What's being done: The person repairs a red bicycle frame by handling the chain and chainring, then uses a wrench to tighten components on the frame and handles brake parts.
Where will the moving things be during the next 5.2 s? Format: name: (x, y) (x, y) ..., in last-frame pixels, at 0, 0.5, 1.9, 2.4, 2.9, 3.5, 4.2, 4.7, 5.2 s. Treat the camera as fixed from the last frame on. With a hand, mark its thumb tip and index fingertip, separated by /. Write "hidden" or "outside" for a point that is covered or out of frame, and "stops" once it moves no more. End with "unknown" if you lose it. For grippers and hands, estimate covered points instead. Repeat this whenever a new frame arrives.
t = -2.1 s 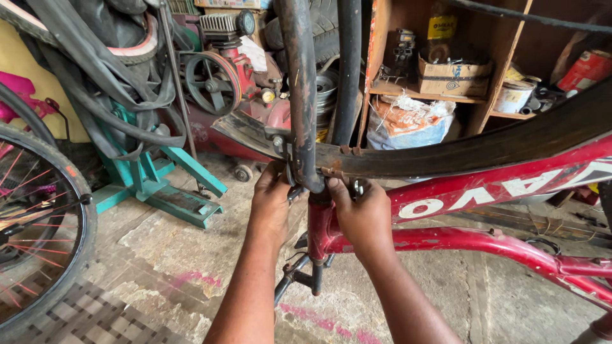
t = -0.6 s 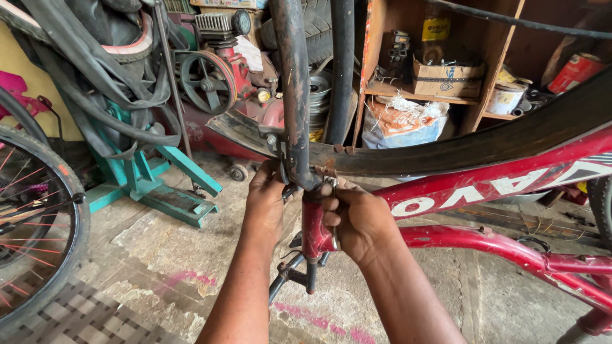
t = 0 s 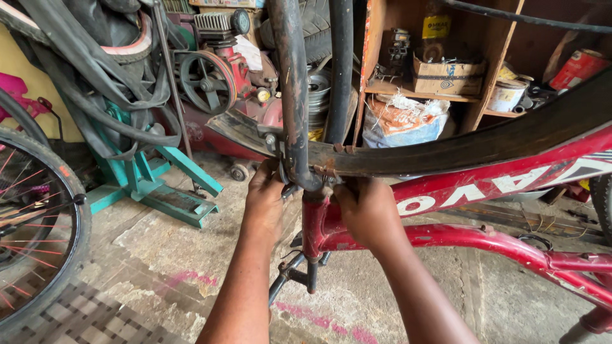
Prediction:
small steel wrench: (330, 178) (336, 211) (333, 184) (339, 215) (344, 215) (349, 187) (338, 183) (360, 185) (344, 186)
right hand: (341, 187)/(340, 187) (336, 187)/(333, 192) (341, 188)/(344, 185) (337, 192)/(335, 198) (337, 189)/(333, 197) (349, 192)/(353, 187) (343, 190)/(348, 187) (339, 179)/(345, 185) (332, 187)/(341, 186)

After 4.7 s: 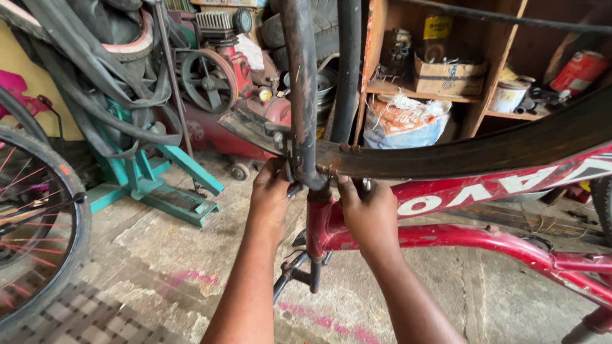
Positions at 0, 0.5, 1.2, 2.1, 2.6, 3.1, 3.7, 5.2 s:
small steel wrench: (365, 185) (349, 187) (359, 187) (357, 185) (358, 187) (360, 186) (355, 187) (373, 203)
right hand: (344, 180)/(350, 185) (337, 187)/(346, 187) (333, 185)/(343, 175) (332, 183)/(347, 174) (331, 184)/(337, 189) (333, 187)/(346, 186) (333, 185)/(346, 184) (349, 191)/(347, 191)

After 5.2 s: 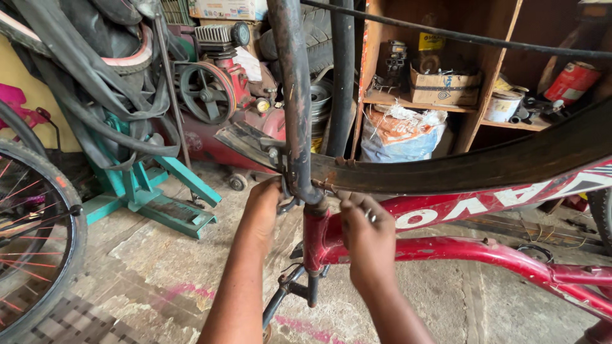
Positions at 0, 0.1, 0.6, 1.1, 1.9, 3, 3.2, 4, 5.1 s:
black bicycle mudguard: (464, 173) (464, 173) (464, 173) (464, 173) (515, 146) hidden hidden outside hidden
small steel wrench: (370, 216) (360, 226) (350, 232) (348, 235) hidden hidden hidden hidden hidden
caliper brake with pads: (282, 184) (282, 184) (281, 183) (280, 185) (277, 183) hidden hidden hidden (308, 215)
left hand: (282, 181)/(296, 182) (282, 180)/(296, 181) (291, 181)/(299, 187) (294, 184)/(301, 181) (282, 179)/(289, 173) outside unknown
right hand: (347, 204)/(344, 203) (340, 214)/(339, 197) (327, 222)/(339, 191) (324, 228)/(333, 195) (470, 154)/(476, 168) unknown

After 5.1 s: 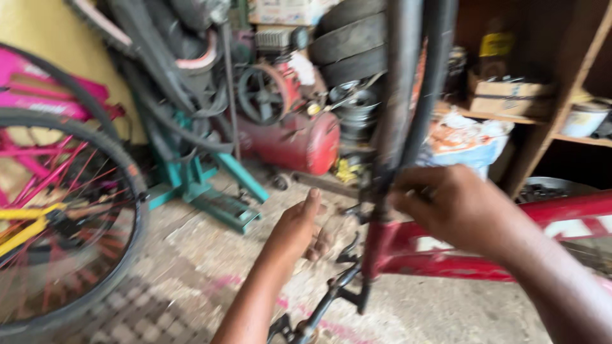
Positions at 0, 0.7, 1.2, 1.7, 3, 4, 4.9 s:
caliper brake with pads: (363, 205) (353, 201) (349, 200) (272, 176) (494, 80) (494, 110) (462, 107)
small metal nut: hidden hidden hidden hidden (503, 135) (523, 131) (496, 131)
left hand: (312, 193)/(326, 214) (359, 173)/(363, 170) (357, 184)/(364, 182) (250, 159)/(266, 159) (442, 109)/(421, 111) (472, 117)/(457, 100) (456, 113)/(440, 108)
right hand: (389, 205)/(396, 204) (426, 193)/(426, 193) (408, 215)/(403, 194) (395, 219)/(393, 221) (528, 132)/(529, 105) (533, 140)/(518, 123) (551, 129)/(538, 110)

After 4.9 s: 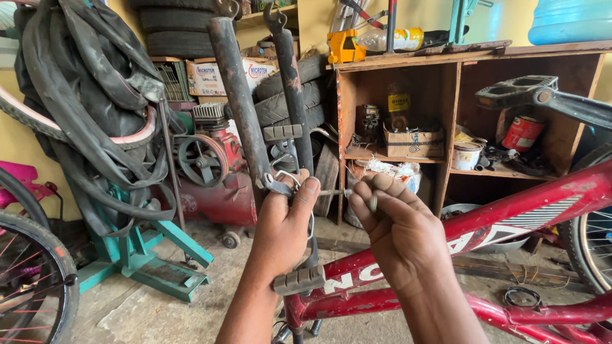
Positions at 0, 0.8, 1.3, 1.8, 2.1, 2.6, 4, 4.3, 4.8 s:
caliper brake with pads: (290, 189) (285, 194) (61, 241) outside outside outside outside outside outside
left hand: (311, 185)/(309, 178) (310, 187)/(315, 181) (36, 226)/(79, 224) outside outside outside outside outside outside
right hand: (382, 189)/(373, 175) (349, 221)/(339, 223) (240, 302)/(242, 314) outside outside outside outside outside outside

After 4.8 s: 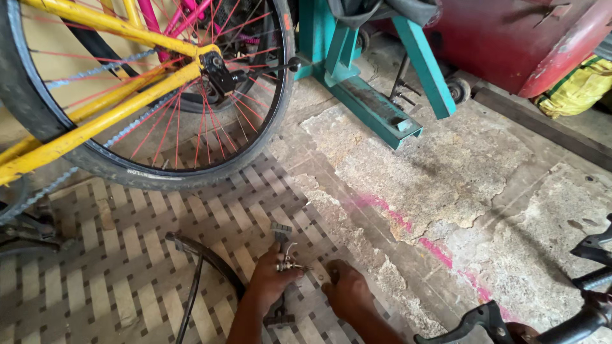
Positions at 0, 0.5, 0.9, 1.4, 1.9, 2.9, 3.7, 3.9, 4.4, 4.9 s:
caliper brake with pads: (284, 265) (280, 264) (271, 251) hidden hidden hidden hidden hidden hidden hidden
left hand: (302, 273)/(291, 255) (298, 268)/(293, 262) (299, 250)/(291, 244) unknown
right hand: (325, 287)/(330, 268) (317, 277)/(320, 273) (415, 329)/(417, 327) unknown

